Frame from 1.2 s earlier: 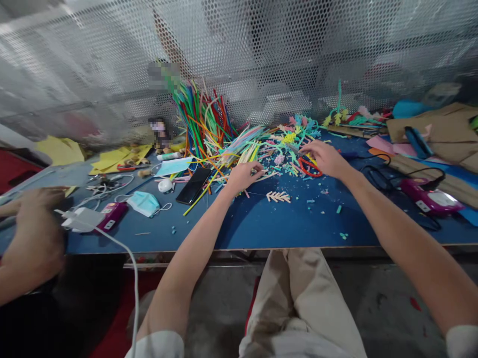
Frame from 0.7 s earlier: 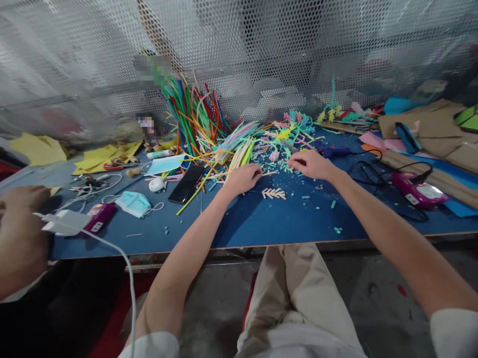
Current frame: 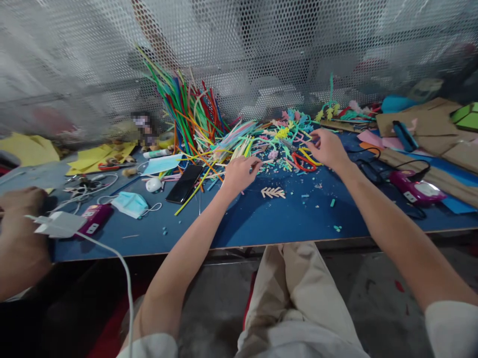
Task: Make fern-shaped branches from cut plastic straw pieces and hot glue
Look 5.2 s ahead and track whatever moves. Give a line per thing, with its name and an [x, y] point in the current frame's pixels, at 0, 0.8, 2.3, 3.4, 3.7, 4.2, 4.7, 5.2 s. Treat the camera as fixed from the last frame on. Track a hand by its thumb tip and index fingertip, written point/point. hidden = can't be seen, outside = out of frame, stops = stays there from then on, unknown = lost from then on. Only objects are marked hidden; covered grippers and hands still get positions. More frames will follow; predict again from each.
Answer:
red and yellow scissors: [302, 157] [297, 141] [288, 163] [283, 163] [282, 164] [283, 164] [287, 163] [283, 170]
pale peach plastic straw: [265, 162] [246, 163] [272, 163] [272, 165] [271, 165] [269, 164] hidden hidden
left hand: [260, 163]/[259, 165] [249, 154]/[252, 155] [270, 165]/[270, 166] [272, 168]/[272, 167] [272, 168]/[271, 166] [269, 166]/[269, 166] [253, 155]/[256, 154] [257, 157]/[258, 161]
right hand: [308, 146]/[309, 137] [290, 149]/[306, 145] [273, 164]/[280, 158] [274, 169]/[284, 163] [274, 166]/[285, 162] [276, 166]/[287, 161] [273, 172]/[288, 164] [269, 177]/[286, 169]

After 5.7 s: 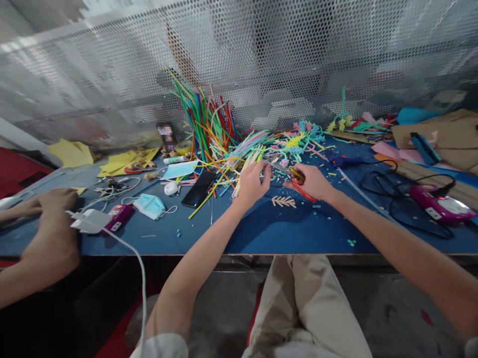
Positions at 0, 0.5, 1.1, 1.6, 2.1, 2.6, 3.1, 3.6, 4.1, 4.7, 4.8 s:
left hand: [270, 166]/[270, 173] [269, 166]/[270, 172] [269, 164]/[266, 157] [272, 166]/[273, 165] [272, 165]/[273, 165] [271, 165]/[273, 166] stops
right hand: [280, 187]/[299, 180] [282, 185]/[300, 181] [291, 178]/[301, 175] [291, 179]/[300, 176] [289, 181]/[299, 178] [289, 180]/[298, 177] [290, 180]/[298, 176] stops

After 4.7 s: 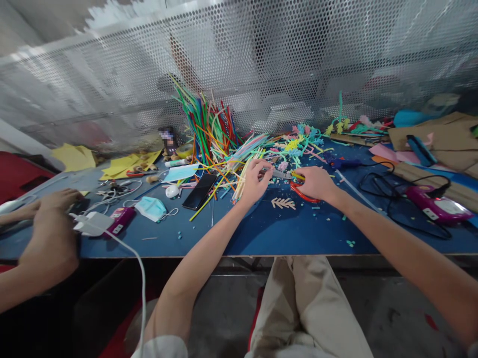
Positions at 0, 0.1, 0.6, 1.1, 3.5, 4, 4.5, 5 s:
dark blue hot glue gun: [342, 164] [342, 164] [342, 164] [342, 164] [343, 157] [361, 110] [326, 133] [321, 152]
right hand: [293, 184]/[299, 184] [293, 184]/[299, 184] [292, 184]/[299, 184] [291, 182]/[299, 183] [349, 160]/[350, 154] [359, 127]/[363, 124] [323, 141]/[331, 149] [309, 161]/[308, 171]

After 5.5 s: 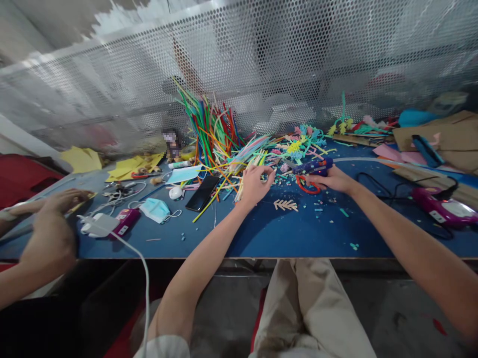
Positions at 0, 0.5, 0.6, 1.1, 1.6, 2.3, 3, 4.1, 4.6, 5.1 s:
dark blue hot glue gun: [315, 167] [319, 165] [320, 165] [317, 167] [315, 166] [316, 160] [343, 171] stops
pale peach fern-shaped straw branch: [286, 206] [286, 206] [286, 206] [286, 206] [286, 206] [286, 206] [286, 206] [286, 206] [286, 206] [286, 189]
small cut peach straw piece: [274, 171] [277, 172] [278, 173] [280, 175] [279, 174] [281, 175] [281, 170] [287, 174] [302, 168] [301, 166]
left hand: [273, 173]/[272, 175] [274, 175]/[275, 177] [274, 175]/[276, 177] [278, 176]/[278, 177] [278, 176]/[278, 178] [278, 176]/[279, 178] [281, 172]/[280, 174] [289, 174]/[287, 177] [281, 191]/[277, 196] [280, 192]/[276, 194]
right hand: [305, 179]/[309, 185] [314, 166]/[314, 179] [314, 167]/[314, 180] [314, 167]/[316, 181] [312, 168]/[317, 181] [312, 159]/[317, 176] [317, 158]/[314, 160] [286, 176]/[288, 175] [303, 168]/[303, 169] [301, 167]/[303, 168]

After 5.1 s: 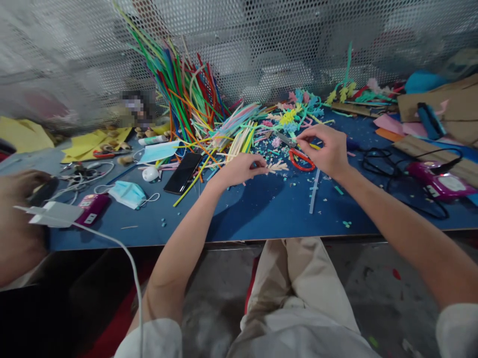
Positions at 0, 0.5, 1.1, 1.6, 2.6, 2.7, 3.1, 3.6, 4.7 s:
pale peach fern-shaped straw branch: [277, 167] [279, 150] [280, 150] [279, 150] [275, 150] stops
small cut peach straw piece: [296, 140] [288, 151] [288, 150] [289, 147] hidden hidden hidden hidden hidden
left hand: [271, 171]/[266, 173] [273, 155]/[267, 158] [275, 156]/[270, 158] [272, 155]/[267, 156] [265, 155]/[263, 157] stops
right hand: [296, 141]/[298, 142] [285, 155]/[293, 140] [284, 153]/[296, 142] [289, 149]/[298, 140] [305, 134]/[308, 136] [303, 135]/[307, 136] [303, 136]/[307, 137] [302, 137]/[306, 138] [300, 138]/[297, 138]

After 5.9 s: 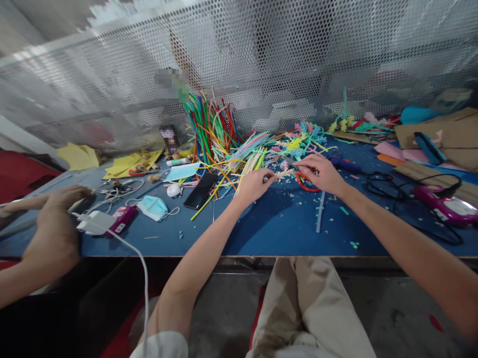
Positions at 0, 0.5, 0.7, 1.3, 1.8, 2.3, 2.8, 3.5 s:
pale peach fern-shaped straw branch: [285, 173] [285, 171] [284, 170] [284, 171] [284, 173] [283, 174] [285, 175] [296, 197]
left hand: [275, 177]/[274, 179] [275, 175]/[273, 176] [274, 174]/[273, 175] [276, 175]/[274, 175] [276, 176]/[274, 176] [275, 176]/[274, 182] [277, 176]/[274, 184] [289, 197]/[284, 203]
right hand: [301, 168]/[293, 167] [303, 167]/[296, 152] [299, 169]/[292, 166] [292, 177]/[291, 172] [292, 174]/[292, 174] [309, 167]/[310, 169] [309, 171]/[313, 171] [311, 167]/[316, 164]

